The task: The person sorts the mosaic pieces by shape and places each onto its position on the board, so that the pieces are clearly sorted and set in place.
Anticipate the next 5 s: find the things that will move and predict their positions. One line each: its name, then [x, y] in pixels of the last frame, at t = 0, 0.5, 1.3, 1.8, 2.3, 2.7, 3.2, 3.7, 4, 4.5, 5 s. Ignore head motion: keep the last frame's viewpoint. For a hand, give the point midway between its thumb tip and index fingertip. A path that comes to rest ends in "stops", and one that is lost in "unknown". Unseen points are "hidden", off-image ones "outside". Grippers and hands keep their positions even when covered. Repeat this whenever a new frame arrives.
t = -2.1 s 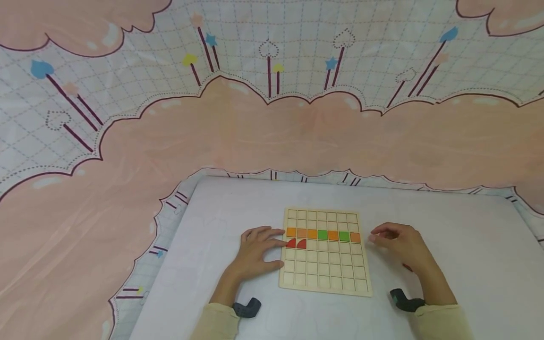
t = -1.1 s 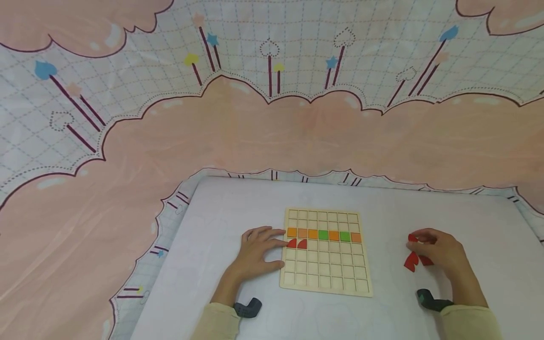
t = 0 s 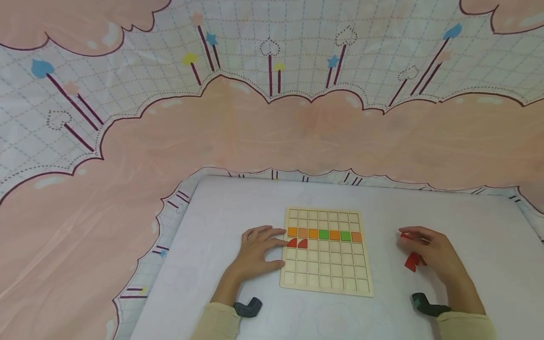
red quarter-circle mosaic piece: [406, 235] [365, 235] [317, 241] [313, 244] stops
right hand: [392, 234] [360, 232] [315, 238] [310, 241] [310, 243] [310, 244] [311, 244] [323, 244] [342, 244] [383, 243] [416, 250]

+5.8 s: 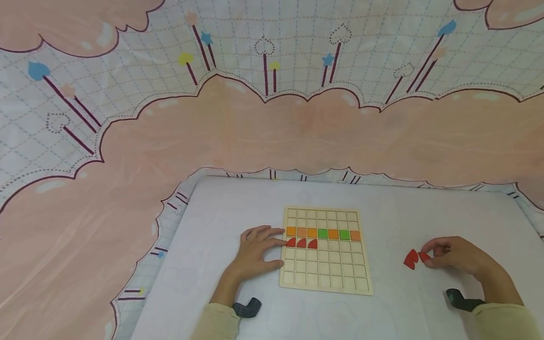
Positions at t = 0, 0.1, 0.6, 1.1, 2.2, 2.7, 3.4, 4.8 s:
red quarter-circle mosaic piece: [425, 257] [423, 256] [412, 253] [400, 242] [346, 234] [329, 240] [323, 245] [324, 244]
red quarter-circle mosaic piece: [414, 255] [414, 255] [402, 251] [386, 244] hidden [387, 243] stops
right hand: [417, 256] [416, 256] [404, 253] [382, 248] [337, 236] [323, 236] [319, 242] [322, 243]

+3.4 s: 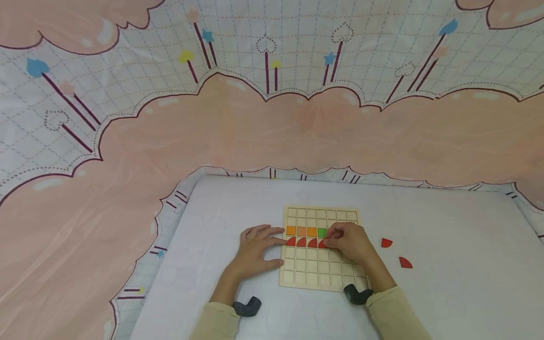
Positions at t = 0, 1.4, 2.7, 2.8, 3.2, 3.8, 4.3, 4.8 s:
right hand: [319, 241] [322, 243] [349, 239] [355, 239] [378, 238] [381, 242] stops

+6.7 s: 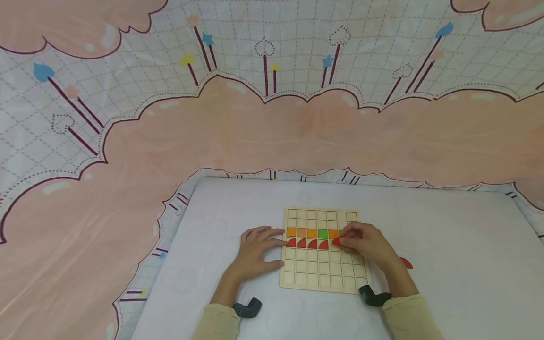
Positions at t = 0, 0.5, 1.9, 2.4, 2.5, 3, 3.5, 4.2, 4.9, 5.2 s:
red quarter-circle mosaic piece: [407, 263] [407, 263] [407, 263] [407, 263] [407, 263] [407, 263] [407, 263] [400, 252] stops
right hand: [333, 238] [331, 241] [332, 245] [337, 244] [342, 243] [376, 246] [390, 256] stops

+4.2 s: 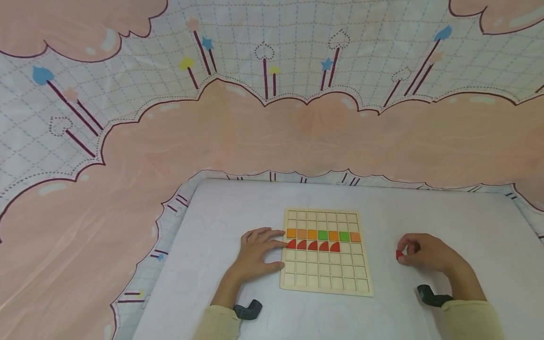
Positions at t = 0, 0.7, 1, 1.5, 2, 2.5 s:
red quarter-circle mosaic piece: [400, 254] [399, 252] [400, 252] [379, 240] [354, 240] [344, 246]
right hand: [392, 256] [391, 254] [391, 254] [369, 243] [346, 239] [340, 241]

